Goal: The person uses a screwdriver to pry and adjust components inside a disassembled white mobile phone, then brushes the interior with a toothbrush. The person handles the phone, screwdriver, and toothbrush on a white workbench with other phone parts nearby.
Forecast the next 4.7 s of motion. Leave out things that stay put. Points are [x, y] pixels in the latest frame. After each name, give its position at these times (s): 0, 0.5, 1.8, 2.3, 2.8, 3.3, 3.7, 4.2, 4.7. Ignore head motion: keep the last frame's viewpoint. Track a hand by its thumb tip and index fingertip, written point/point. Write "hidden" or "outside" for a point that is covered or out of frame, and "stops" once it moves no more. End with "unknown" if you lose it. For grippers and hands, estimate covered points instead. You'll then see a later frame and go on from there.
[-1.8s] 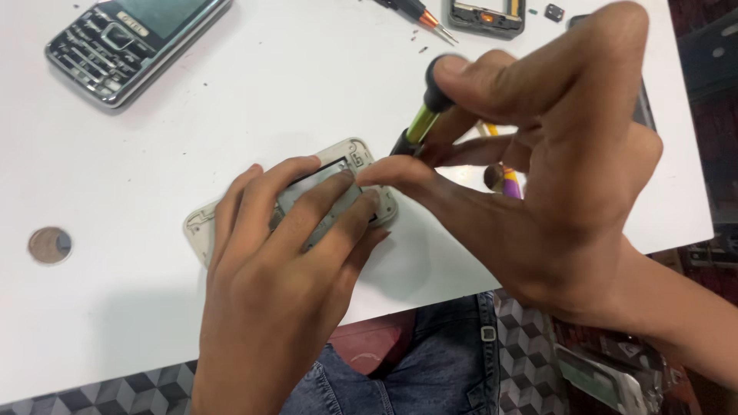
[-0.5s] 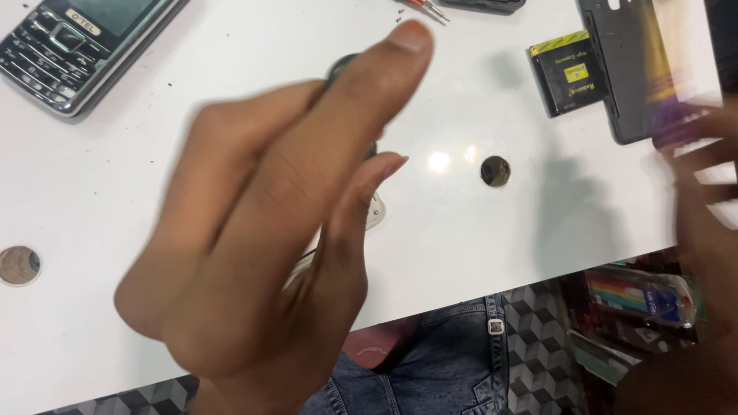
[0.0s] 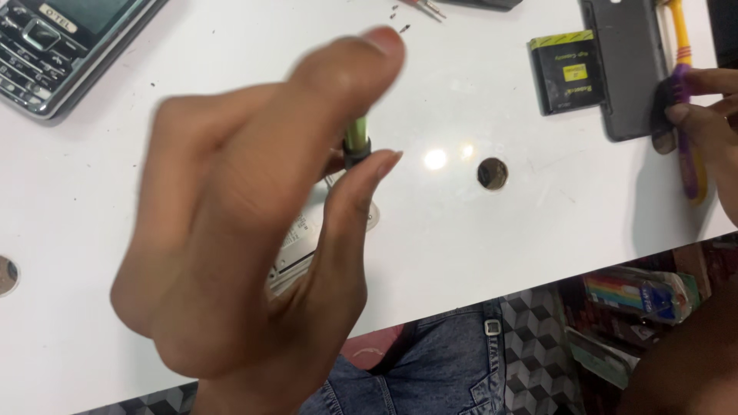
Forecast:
green and black screwdriver: [356, 138] [459, 178] [568, 62] [492, 75] [512, 91] [501, 84] [483, 129] [537, 50] [496, 100]
white disassembled phone: [300, 236] [300, 236] [378, 163] [370, 166] [374, 158] stops
yellow and purple toothbrush: [683, 92] [725, 68] stops
left hand: [397, 147]/[427, 86] [405, 172]/[410, 108] [427, 223]/[425, 100] [415, 217]/[399, 118] [416, 214]/[409, 102] [412, 211]/[409, 114] [412, 212]/[411, 99] stops
right hand: [681, 118]/[683, 92] [483, 217]/[521, 70] [492, 121]/outside [475, 115]/outside [478, 157]/[571, 26] [488, 147]/[569, 20] [483, 154]/[522, 97] [476, 122]/outside [477, 149]/[583, 31]

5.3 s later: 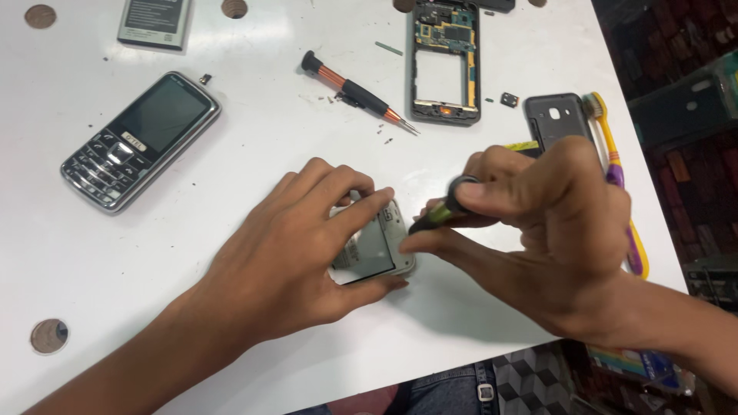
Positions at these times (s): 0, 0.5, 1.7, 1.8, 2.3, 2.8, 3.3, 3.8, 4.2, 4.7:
green and black screwdriver: [438, 213] [433, 197] [439, 133] [457, 64] [421, 61] [432, 58] [376, 138] [371, 149] stops
white disassembled phone: [357, 248] [357, 246] [357, 249] [357, 249] [355, 248] [346, 246] [313, 265] [323, 266] stops
left hand: [393, 288]/[385, 201] [395, 289]/[389, 199] [395, 287]/[379, 206] [393, 290]/[381, 203] [392, 289]/[379, 203] [397, 292]/[379, 187] [275, 195]/[257, 185] [301, 229]/[294, 225] stops
right hand: [434, 245]/[494, 183] [430, 235]/[492, 183] [419, 156]/[468, 52] [420, 97]/outside [409, 86]/[487, 9] [425, 88]/outside [379, 168]/[400, 75] [368, 179]/[402, 85] stops

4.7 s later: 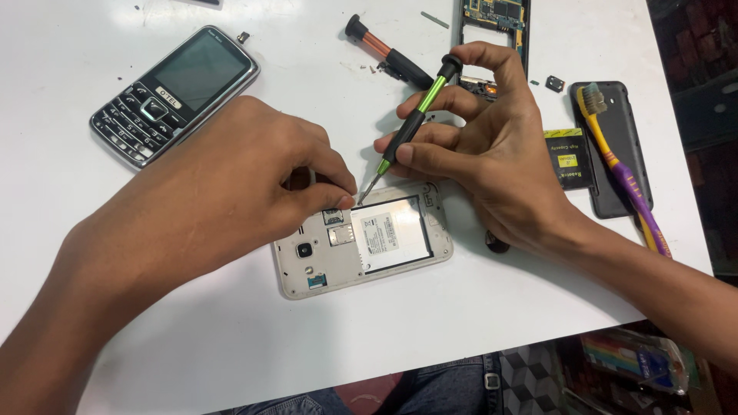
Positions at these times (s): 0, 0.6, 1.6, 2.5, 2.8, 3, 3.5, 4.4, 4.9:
green and black screwdriver: [413, 121] [423, 120] [353, 186] [366, 164] [360, 195] [389, 175] [365, 198] [368, 196] [371, 182]
white disassembled phone: [363, 239] [362, 239] [351, 247] [358, 251] [362, 248] [365, 248] [356, 254] [361, 250] [353, 250]
left hand: [341, 195]/[335, 192] [339, 199]/[342, 198] [317, 203]/[327, 211] [331, 244]/[340, 213] [325, 220]/[330, 217] [324, 219]/[328, 221] [318, 227]/[326, 234] [294, 227]/[320, 223] [316, 227]/[339, 217]
right hand: [414, 152]/[453, 53] [411, 155]/[478, 54] [349, 213]/[363, 143] [382, 202]/[390, 121] [369, 228]/[394, 159] [373, 218]/[413, 136] [355, 231]/[393, 157] [368, 218]/[395, 149] [358, 221]/[397, 131]

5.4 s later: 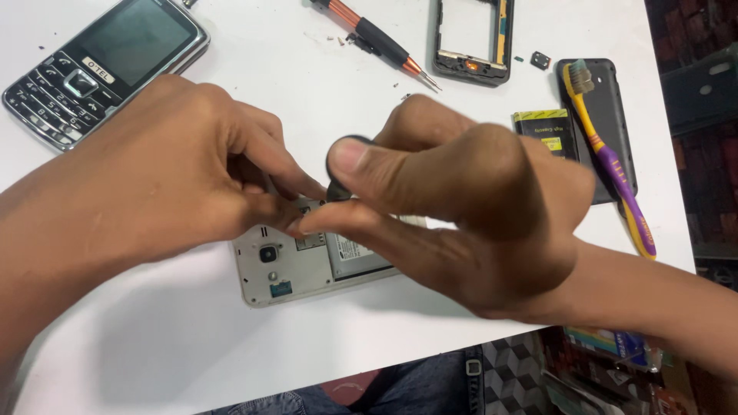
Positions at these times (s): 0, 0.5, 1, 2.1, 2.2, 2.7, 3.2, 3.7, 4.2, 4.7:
green and black screwdriver: [343, 179] [347, 176] [318, 181] [325, 172] [339, 152] [349, 158] [316, 167] [333, 123] hidden hidden
white disassembled phone: [329, 244] [331, 239] [326, 238] [324, 237] [322, 236] [326, 240] [321, 233] [329, 232] [340, 214] [342, 214]
tiny screw: hidden hidden hidden hidden hidden hidden hidden hidden [378, 76] [364, 150]
left hand: [285, 208]/[304, 204] [299, 218]/[308, 197] [295, 223]/[301, 201] [274, 208]/[295, 208] [265, 209]/[283, 207] [280, 210]/[307, 188] [273, 206]/[293, 196] [289, 211]/[303, 193] [303, 217]/[311, 180] [301, 207]/[310, 183]
right hand: [320, 222]/[366, 148] [326, 212]/[395, 117] [341, 208]/[355, 135] [312, 198]/[378, 110] [305, 184]/[373, 70] [365, 186]/[371, 93] [329, 195]/[350, 124] [323, 168]/[345, 78] unknown

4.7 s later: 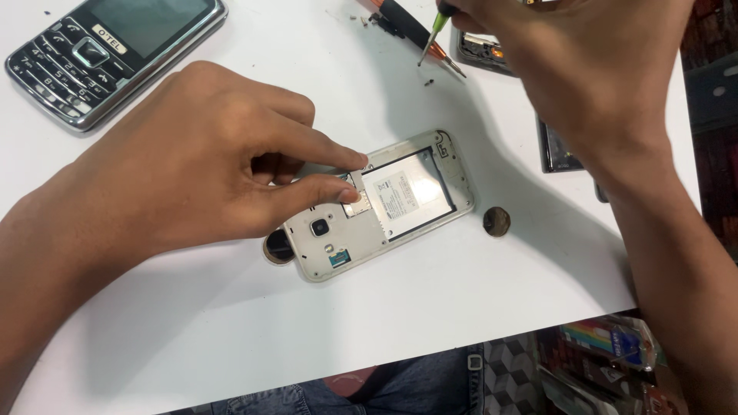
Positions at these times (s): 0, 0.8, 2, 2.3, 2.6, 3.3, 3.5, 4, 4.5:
green and black screwdriver: hidden [384, 118] [397, 132] [401, 132] [399, 133] [396, 136] [394, 135] [389, 128] [427, 126]
tiny screw: [405, 139] [374, 255] [386, 253] [388, 252] [387, 252] [384, 249] [382, 249] hidden hidden
left hand: [335, 195]/[344, 171] [321, 164]/[328, 157] [332, 183]/[331, 169] [329, 182]/[329, 166] [330, 182]/[333, 167] [324, 182]/[327, 166] [325, 182]/[328, 165] [389, 297]/[320, 275] [370, 288]/[321, 272]

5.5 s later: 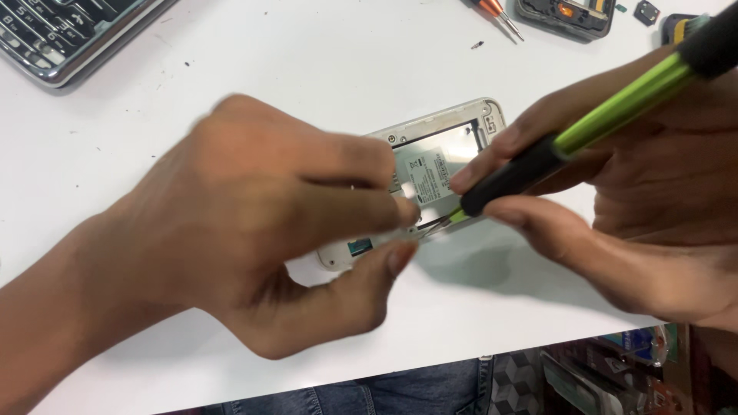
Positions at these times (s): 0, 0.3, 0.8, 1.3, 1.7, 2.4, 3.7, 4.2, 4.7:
green and black screwdriver: [571, 141] [560, 127] [480, 215] [456, 208] [449, 213] [464, 166] [454, 88] [455, 93] [467, 88]
tiny screw: hidden hidden [389, 307] [389, 307] [389, 307] [395, 293] [398, 217] stops
left hand: [385, 255]/[390, 232] [385, 260]/[378, 243] [386, 216]/[350, 227] [392, 212]/[349, 225] [391, 217]/[350, 222] [393, 206]/[346, 224] [386, 200]/[343, 224] [395, 256]/[344, 257] [404, 258]/[340, 265]
right hand: [569, 145]/[506, 156] [517, 182]/[466, 137] [495, 272]/[495, 137] [466, 261]/[502, 127] [446, 266]/[456, 116] [450, 218]/[473, 40] [452, 116]/outside [457, 116]/outside [461, 114]/[468, 90]

